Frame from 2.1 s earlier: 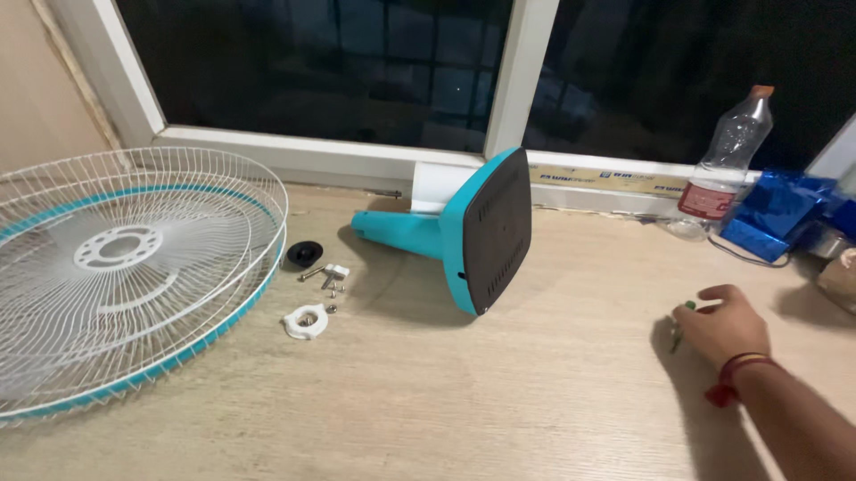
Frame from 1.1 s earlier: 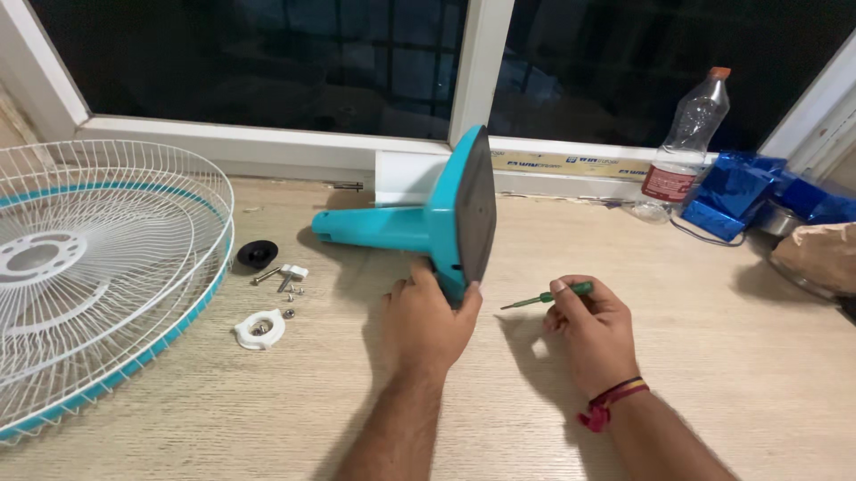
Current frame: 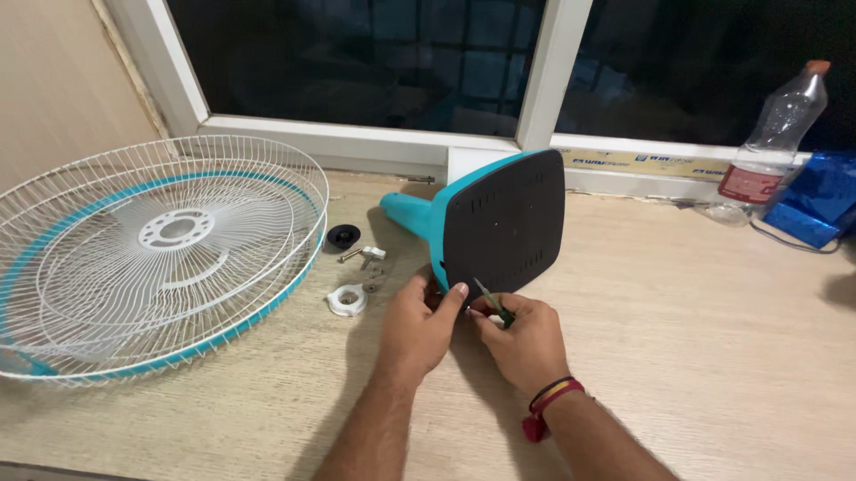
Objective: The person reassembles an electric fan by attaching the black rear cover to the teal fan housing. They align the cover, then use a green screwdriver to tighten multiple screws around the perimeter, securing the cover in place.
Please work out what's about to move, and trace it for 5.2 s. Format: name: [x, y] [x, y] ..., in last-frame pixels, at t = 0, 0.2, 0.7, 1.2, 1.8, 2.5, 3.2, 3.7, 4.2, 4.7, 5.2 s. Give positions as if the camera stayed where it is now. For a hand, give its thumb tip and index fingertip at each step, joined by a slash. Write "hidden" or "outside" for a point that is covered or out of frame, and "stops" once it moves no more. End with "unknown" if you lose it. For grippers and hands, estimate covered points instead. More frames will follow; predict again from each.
green screwdriver: [494, 302] [492, 301] [499, 304] [532, 326] [510, 328] [509, 330] [506, 332] [499, 324] [506, 328] [504, 327] [498, 323]
left hand: [461, 286]/[452, 275] [461, 290]/[454, 277] [467, 306]/[453, 268] [461, 298]/[450, 269] [463, 297]/[451, 269] [465, 300]/[453, 270] stops
right hand: [478, 315]/[477, 308] [476, 314]/[478, 311] [491, 313]/[489, 296] [528, 335]/[523, 323] [510, 343]/[505, 325] [506, 339]/[504, 326] [505, 337]/[502, 325] [504, 327]/[509, 328] [503, 339]/[503, 314] [503, 340]/[505, 329] [503, 329]/[502, 325]

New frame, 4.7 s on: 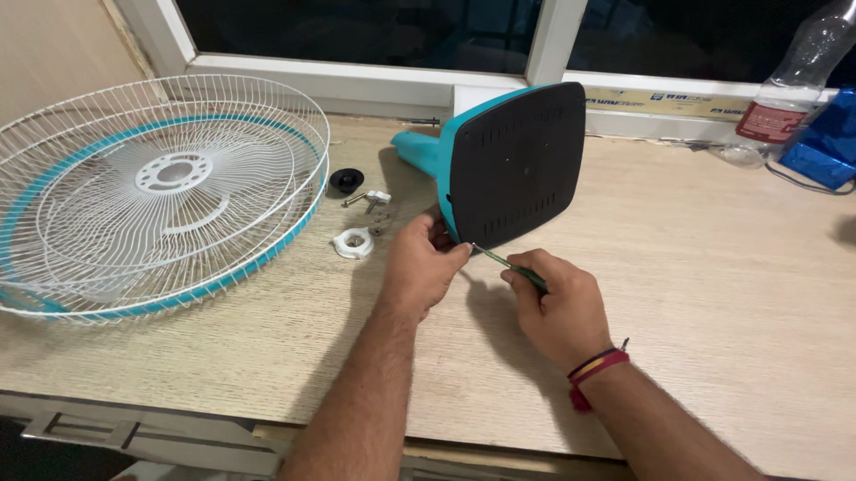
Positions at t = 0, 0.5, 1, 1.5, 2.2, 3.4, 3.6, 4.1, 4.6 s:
left hand: [471, 246]/[460, 214] [472, 247]/[463, 226] [474, 246]/[464, 226] [472, 245]/[463, 218] [471, 246]/[459, 216] [483, 216]/[462, 216] stops
right hand: [510, 278]/[511, 268] [510, 266]/[509, 263] [512, 269]/[515, 270] [512, 269]/[516, 261] [514, 258]/[521, 264] [501, 268]/[513, 273] [507, 264]/[525, 283] [516, 260]/[524, 261] [515, 261]/[510, 256]

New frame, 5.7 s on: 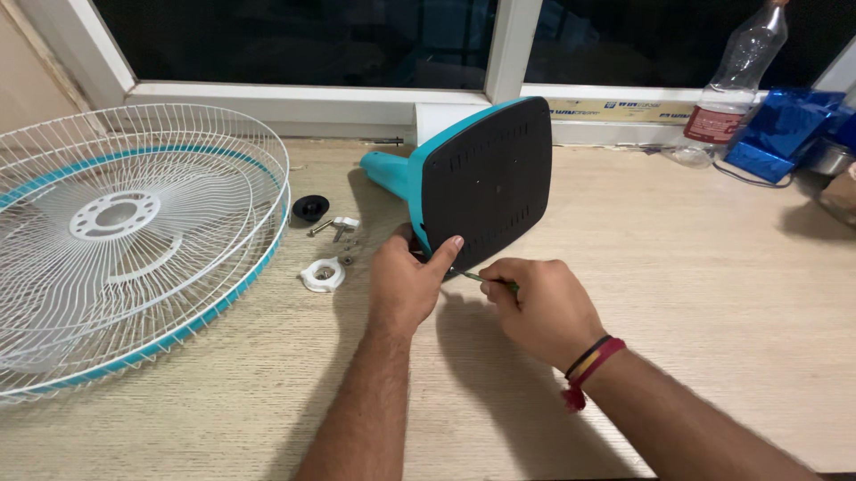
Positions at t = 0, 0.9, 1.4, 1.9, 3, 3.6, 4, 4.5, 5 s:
right hand: [490, 285]/[487, 283] [489, 292]/[494, 297] [480, 276]/[479, 302] [501, 299]/[497, 286] [496, 285]/[492, 282] [493, 290]/[489, 281] [490, 275]/[504, 282] [492, 271]/[496, 281] [490, 277]/[491, 291]

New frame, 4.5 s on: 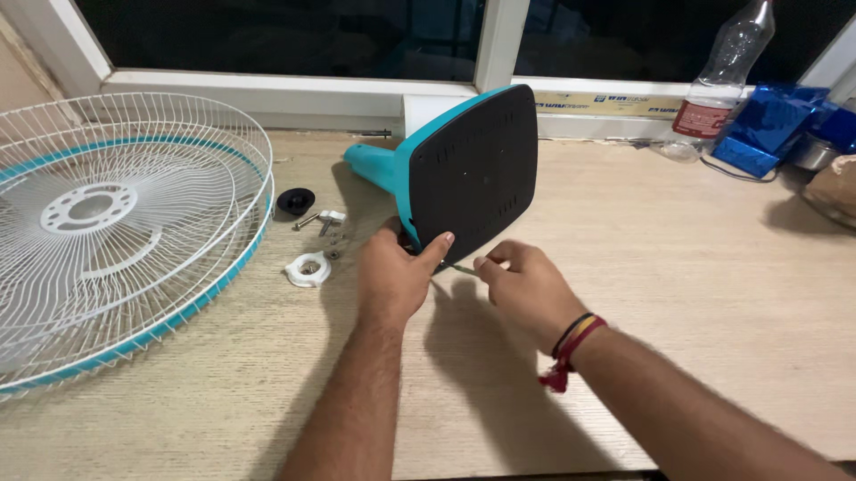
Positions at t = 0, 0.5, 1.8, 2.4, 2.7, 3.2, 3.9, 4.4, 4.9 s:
green screwdriver: [473, 273] [471, 275] [520, 243] [550, 232] [550, 233] [582, 200] stops
small silver screw: hidden hidden hidden hidden hidden hidden hidden [411, 256] [488, 247]
left hand: [451, 239]/[425, 235] [452, 238]/[426, 238] [435, 244]/[422, 221] [453, 257]/[422, 241] [422, 258]/[410, 225] [337, 256]/[336, 229] [325, 236]/[331, 227] [418, 263]/[404, 245] [457, 246]/[419, 242]
right hand: [481, 265]/[485, 275] [479, 271]/[480, 286] [531, 236]/[520, 258] [552, 240]/[552, 231] [542, 246]/[552, 223] [499, 243]/[512, 225] [493, 238]/[510, 219] [467, 266]/[470, 264] [498, 248]/[488, 244]

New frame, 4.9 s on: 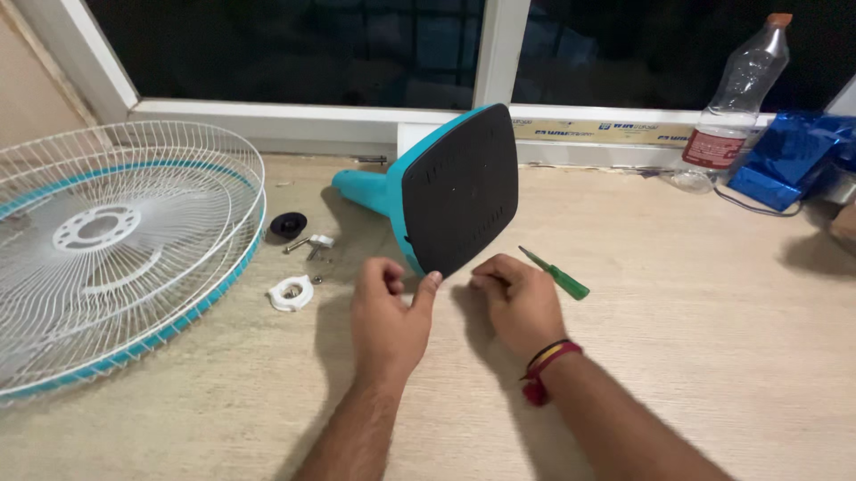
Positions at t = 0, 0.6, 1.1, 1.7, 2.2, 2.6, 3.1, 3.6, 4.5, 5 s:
teal fan base with black cover: [448, 190] [434, 201] [422, 202] [424, 196] [428, 191] stops
green screwdriver: [554, 273] [554, 273] [554, 273] [554, 273] [554, 273] [554, 273] [554, 273] [578, 239] [492, 291] [507, 297]
small silver screw: [472, 279] [529, 254] [481, 285] [466, 300] [452, 293] [450, 293] [466, 283] [458, 287] stops
left hand: [442, 277]/[405, 272] [401, 248]/[381, 233] [438, 253]/[391, 223] [445, 276]/[406, 235] [439, 269]/[403, 225] [440, 271]/[412, 233] [446, 278]/[408, 231] [452, 277]/[423, 237] stops
right hand: [485, 280]/[475, 275] [539, 261]/[530, 254] [493, 288]/[491, 286] [478, 303]/[473, 298] [470, 295]/[459, 288] [464, 290]/[453, 286] [481, 277]/[475, 267] [577, 253]/[578, 240] [500, 300]/[497, 290] [508, 297]/[503, 294]

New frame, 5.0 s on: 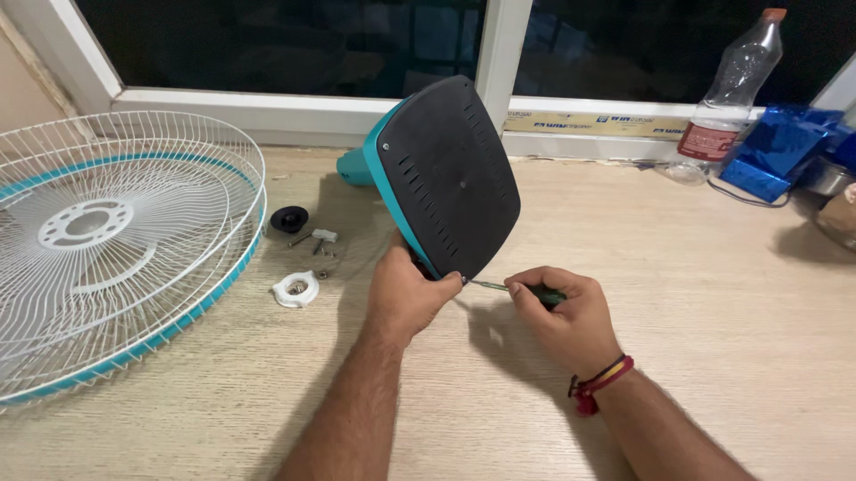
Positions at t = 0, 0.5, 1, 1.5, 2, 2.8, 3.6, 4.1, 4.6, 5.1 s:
green screwdriver: [519, 289] [514, 290] [515, 291] [514, 294] [508, 288] [505, 285] [507, 284] [506, 283] [494, 290] [484, 285]
left hand: [461, 276]/[427, 230] [459, 277]/[427, 231] [459, 277]/[429, 232] [457, 275]/[432, 233] [456, 267]/[431, 229] [451, 267]/[429, 229] [451, 262]/[422, 225] stops
right hand: [515, 289]/[510, 287] [509, 291]/[506, 288] [511, 291]/[507, 290] [505, 292]/[502, 291] [509, 285]/[513, 287] [507, 289]/[512, 283] [508, 283]/[518, 272] [504, 280]/[515, 272] [506, 302]/[513, 301] [483, 300]/[500, 279]

